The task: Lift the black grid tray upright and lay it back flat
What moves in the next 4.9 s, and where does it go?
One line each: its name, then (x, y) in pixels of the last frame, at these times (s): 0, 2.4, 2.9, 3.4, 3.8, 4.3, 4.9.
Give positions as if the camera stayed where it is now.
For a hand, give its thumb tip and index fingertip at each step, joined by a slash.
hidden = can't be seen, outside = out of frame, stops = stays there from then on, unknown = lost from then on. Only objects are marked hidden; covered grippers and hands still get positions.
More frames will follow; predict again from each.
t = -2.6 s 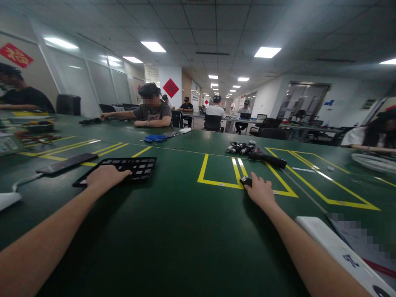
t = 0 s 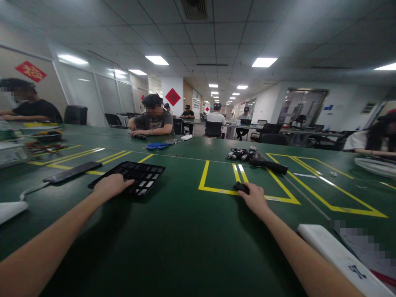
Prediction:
black grid tray: hidden (203, 214) (203, 214) (203, 214) (194, 200) (115, 179) (113, 180)
right hand: (240, 191)/(242, 184) (202, 216)/(199, 202) (203, 217)/(201, 200) (202, 218)/(198, 200) (212, 209)/(206, 190) (248, 189)/(254, 178) (193, 228)/(190, 211)

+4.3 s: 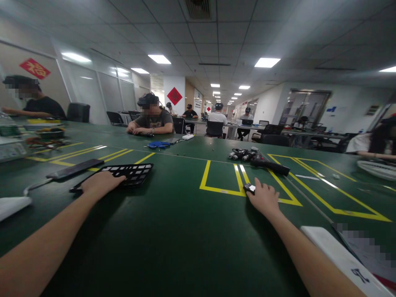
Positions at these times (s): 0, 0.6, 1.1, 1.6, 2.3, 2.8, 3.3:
small dark screw: hidden hidden (158, 185) (156, 178) (154, 170) hidden hidden
left hand: (125, 175)/(115, 181) (166, 186)/(174, 187) (198, 227)/(206, 209) (166, 194)/(173, 188) (153, 173)/(154, 171) unknown
right hand: (250, 190)/(256, 179) (195, 227)/(192, 210) (245, 191)/(248, 185) (246, 192)/(248, 186) (245, 193)/(248, 186) (245, 192)/(247, 186) (244, 191)/(245, 183)

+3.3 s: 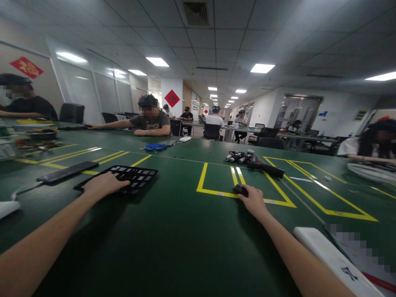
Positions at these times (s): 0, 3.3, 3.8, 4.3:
black grid tray: (121, 179) (205, 214) (206, 214) (202, 206)
left hand: (133, 180)/(116, 185) (191, 204)/(190, 208) (189, 199)/(186, 199) (186, 205)/(184, 195)

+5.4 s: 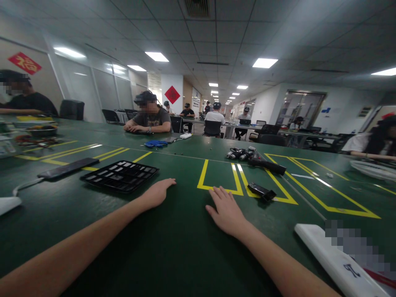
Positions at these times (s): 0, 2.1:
small black clamp bracket: (262, 192) (256, 187)
left hand: (166, 186)/(176, 183) (131, 178)/(118, 181)
right hand: (208, 205)/(209, 190) (254, 190)/(257, 186)

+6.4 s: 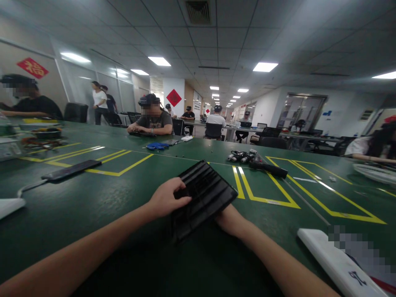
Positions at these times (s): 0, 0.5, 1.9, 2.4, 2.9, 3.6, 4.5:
black grid tray: (202, 199) hidden (126, 177) (128, 177) (131, 177) (207, 208) (206, 215)
right hand: (210, 210)/(201, 194) (247, 193)/(252, 180) (248, 194)/(250, 189) (248, 194)/(249, 189) (243, 194)/(243, 188) (208, 215)/(202, 201) (202, 219)/(194, 201)

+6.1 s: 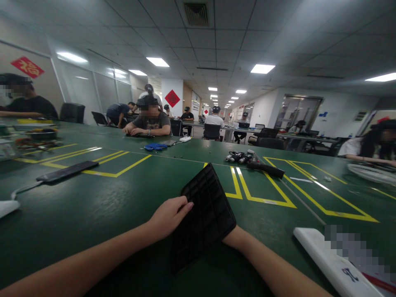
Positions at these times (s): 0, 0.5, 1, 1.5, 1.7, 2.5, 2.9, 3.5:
black grid tray: (203, 215) (202, 215) (209, 210) (209, 209) (210, 209) (151, 173) (141, 176) (126, 180)
small black clamp bracket: hidden hidden hidden hidden hidden (239, 188) (247, 192) (252, 196)
left hand: (191, 205)/(184, 214) (190, 205)/(187, 210) (195, 204)/(188, 212) (194, 203)/(192, 205) (188, 198)/(187, 197) (153, 176)/(143, 181) unknown

